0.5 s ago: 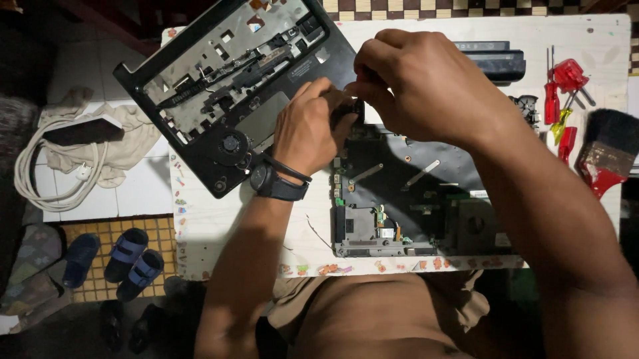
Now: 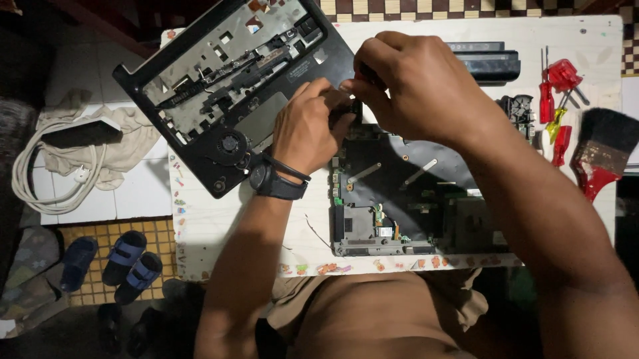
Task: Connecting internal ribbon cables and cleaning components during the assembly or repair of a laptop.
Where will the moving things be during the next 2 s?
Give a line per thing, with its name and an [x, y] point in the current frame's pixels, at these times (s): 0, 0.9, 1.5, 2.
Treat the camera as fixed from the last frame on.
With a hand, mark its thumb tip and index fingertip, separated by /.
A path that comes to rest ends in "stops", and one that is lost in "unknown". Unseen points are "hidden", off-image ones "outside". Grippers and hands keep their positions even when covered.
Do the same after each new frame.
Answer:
red and black handled screwdriver: [364, 76] [368, 82] [367, 90] [525, 139]
left hand: [353, 115]/[339, 114] [351, 110]/[342, 110] [352, 112]/[345, 109] [356, 110]/[348, 98]
right hand: [350, 82]/[369, 73] [362, 88]/[364, 80] [361, 85]/[379, 86] [549, 151]/[564, 135]

